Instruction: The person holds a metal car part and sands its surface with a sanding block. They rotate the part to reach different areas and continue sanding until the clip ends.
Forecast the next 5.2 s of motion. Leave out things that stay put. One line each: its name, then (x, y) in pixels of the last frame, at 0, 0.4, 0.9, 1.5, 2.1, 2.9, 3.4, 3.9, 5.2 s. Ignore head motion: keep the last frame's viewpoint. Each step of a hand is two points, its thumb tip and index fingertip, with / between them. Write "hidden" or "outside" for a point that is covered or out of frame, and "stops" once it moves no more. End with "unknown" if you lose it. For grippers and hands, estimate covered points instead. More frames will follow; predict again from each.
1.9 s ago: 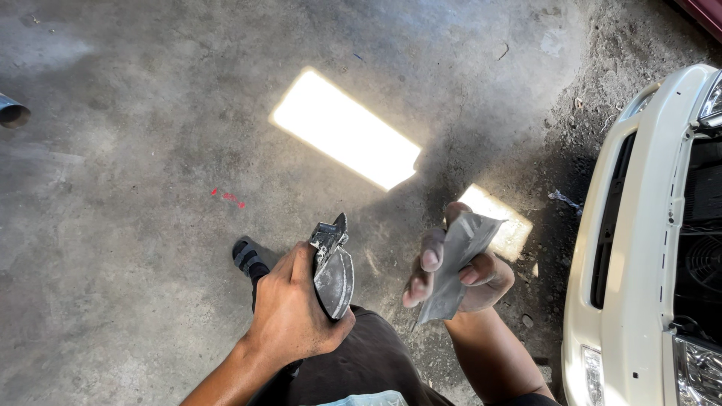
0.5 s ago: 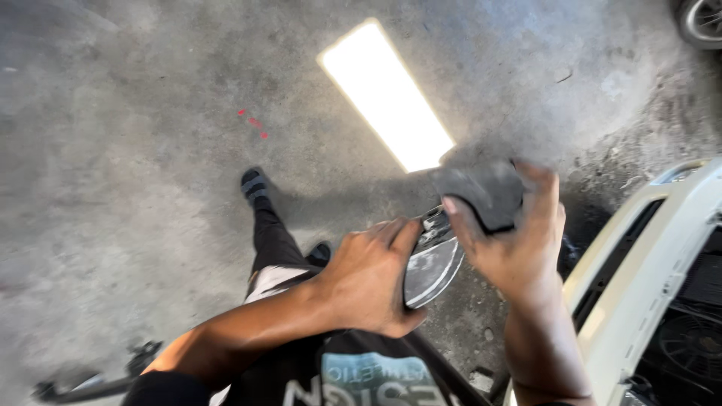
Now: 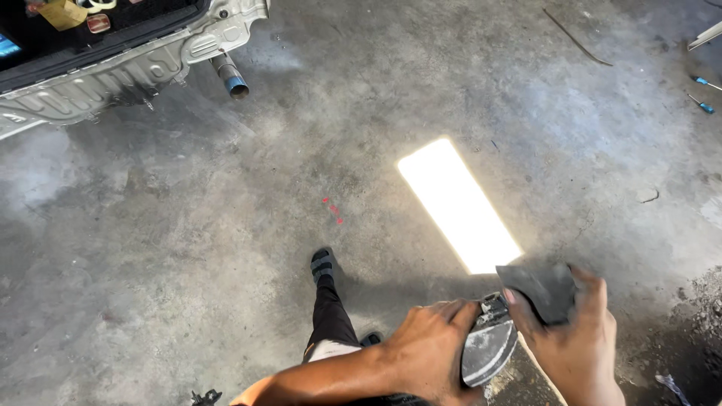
gray and black metal car part: (489, 344) (487, 334) (482, 326) (477, 327) (496, 338) (496, 320) (486, 307) (490, 310) (492, 308)
folded gray sandpaper: (539, 290) (537, 271) (532, 266) (530, 290) (554, 300) (580, 239) (550, 281) (555, 278) (549, 245)
left hand: (477, 384)/(466, 314) (472, 380)/(467, 304) (467, 373)/(459, 295) (458, 370)/(460, 295) (474, 378)/(474, 297) (477, 363)/(476, 279) (464, 350)/(463, 274) (470, 357)/(472, 277) (476, 354)/(471, 271)
right hand: (512, 293)/(564, 270) (508, 281)/(563, 257) (506, 281)/(557, 260) (503, 274)/(544, 266) (521, 277)/(567, 269) (544, 243)/(593, 232) (521, 269)/(569, 263) (519, 263)/(570, 255) (528, 250)/(572, 234)

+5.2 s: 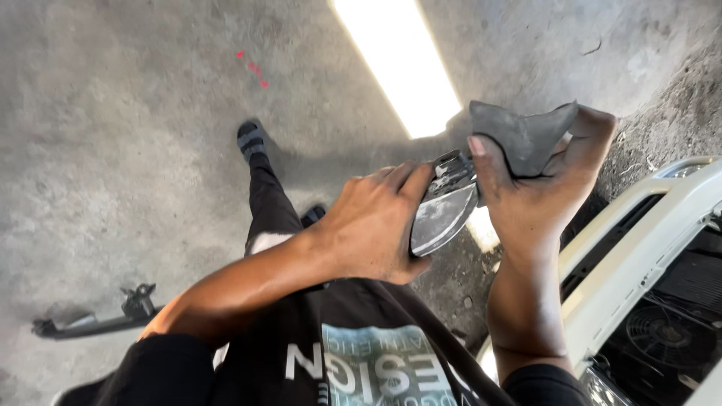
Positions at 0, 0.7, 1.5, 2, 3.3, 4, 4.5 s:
gray and black metal car part: (442, 210) (435, 216) (438, 194) (429, 179) (453, 167) (470, 176) (474, 176)
folded gray sandpaper: (523, 136) (510, 164) (511, 145) (498, 150) (544, 124) (566, 132) (570, 109)
left hand: (420, 259)/(421, 166) (412, 261)/(411, 176) (414, 241)/(408, 164) (408, 226)/(402, 147) (421, 220)/(427, 122) (440, 229)/(449, 135) (443, 229)/(454, 137)
right hand: (498, 143)/(555, 120) (475, 171)/(544, 154) (477, 158)/(503, 133) (465, 154)/(478, 139) (507, 120)/(526, 114) (530, 129)/(546, 130) (532, 115)/(550, 121)

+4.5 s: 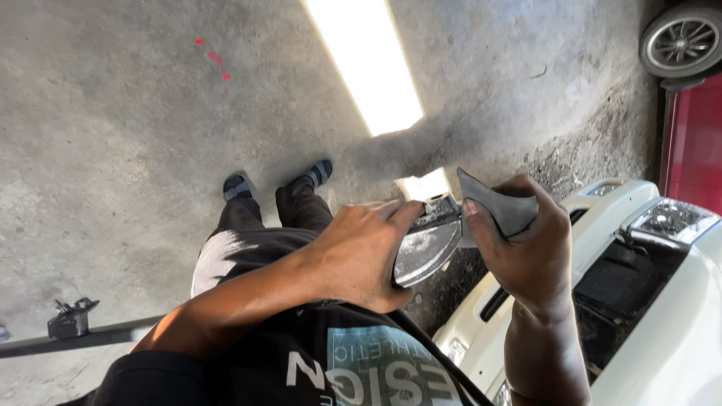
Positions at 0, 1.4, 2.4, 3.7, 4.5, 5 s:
gray and black metal car part: (428, 245) (429, 244) (414, 233) (423, 236) (421, 232) (415, 233)
folded gray sandpaper: (500, 208) (507, 201) (531, 184) (500, 222) (507, 196) (496, 192)
left hand: (401, 288)/(413, 208) (403, 285)/(412, 210) (389, 273)/(399, 186) (395, 279)/(407, 196) (391, 280)/(403, 194) (388, 279)/(400, 204)
right hand: (473, 208)/(486, 212) (477, 198)/(489, 204) (494, 185)/(506, 186) (472, 183)/(489, 190) (473, 197)/(494, 202) (463, 188)/(483, 196)

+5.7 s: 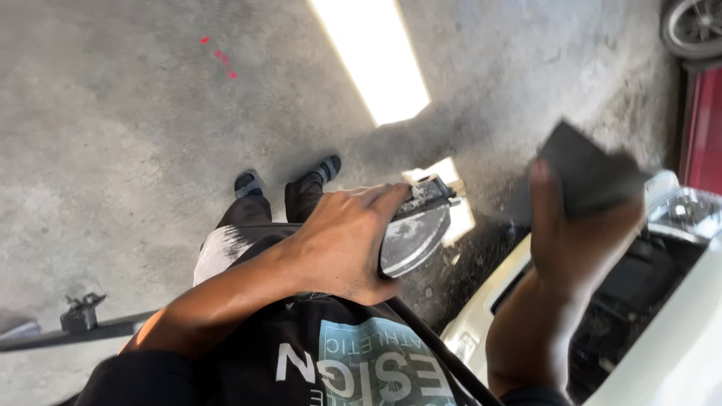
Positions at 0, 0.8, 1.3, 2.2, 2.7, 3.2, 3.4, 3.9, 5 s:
gray and black metal car part: (414, 231) (414, 233) (395, 187) (400, 196) (405, 217) (410, 214) (409, 212) (400, 186) (423, 205)
folded gray sandpaper: (587, 175) (496, 209) (455, 167) (449, 171) (577, 218) (482, 183) (473, 172) (521, 160) (475, 169)
left hand: (387, 276)/(400, 187) (381, 283)/(395, 198) (369, 213)/(380, 153) (380, 232)/(385, 166) (391, 258)/(390, 182) (388, 259)/(391, 184) (391, 255)/(396, 167) (384, 231)/(383, 159) (405, 241)/(407, 172)
right hand: (540, 165)/(564, 173) (460, 204)/(482, 200) (431, 152)/(437, 137) (431, 164)/(446, 154) (535, 202)/(521, 204) (453, 194)/(463, 166) (441, 170)/(457, 136) (499, 150)/(501, 130) (452, 163)/(458, 149)

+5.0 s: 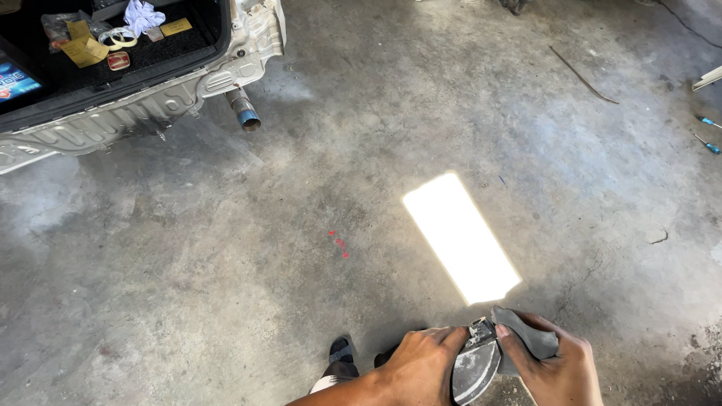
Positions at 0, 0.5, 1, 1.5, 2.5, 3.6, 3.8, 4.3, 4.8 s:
gray and black metal car part: (476, 363) (470, 356) (467, 363) (457, 341) outside (515, 369) (507, 376) (493, 376) (505, 391)
folded gray sandpaper: (526, 336) (571, 345) (521, 340) (493, 311) (577, 405) (540, 355) (537, 360) (527, 364) (586, 381)
left hand: (463, 397)/(460, 332) (459, 397)/(455, 328) (453, 403)/(452, 338) (444, 376)/(448, 321) outside/(502, 399) (518, 384)/(515, 382) (509, 383)/(504, 381) (494, 385)/(489, 380) outside/(503, 391)
right hand: (501, 329)/(508, 318) (547, 336)/(551, 328) (494, 337)/(501, 319) (491, 311)/(497, 299) (567, 401)/(563, 377) (526, 358)/(527, 343) (523, 358)/(524, 342) (514, 363)/(527, 351) (570, 379)/(580, 372)

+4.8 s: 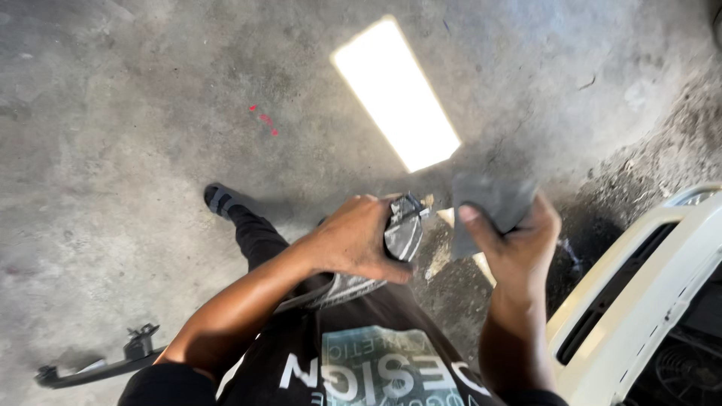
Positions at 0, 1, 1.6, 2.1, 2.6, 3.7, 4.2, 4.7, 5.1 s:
gray and black metal car part: (403, 232) (414, 237) (404, 250) (387, 249) (350, 281) (324, 263) (330, 298) (329, 293) (341, 308)
folded gray sandpaper: (491, 205) (469, 214) (539, 175) (460, 214) (480, 190) (360, 274) (360, 247) (365, 244) (371, 256)
left hand: (408, 276)/(402, 233) (415, 283)/(413, 226) (405, 293)/(406, 241) (387, 293)/(387, 233) (360, 319)/(353, 261) (362, 328)/(360, 239) (354, 318)/(341, 260) (351, 319)/(346, 248) (369, 316)/(359, 256)
right hand: (473, 206)/(486, 197) (442, 217)/(462, 215) (493, 174)/(515, 151) (446, 200)/(460, 201) (460, 194)/(461, 178) (366, 301)/(348, 267) (373, 281)/(357, 241) (374, 282)/(357, 245) (382, 282)/(357, 243)

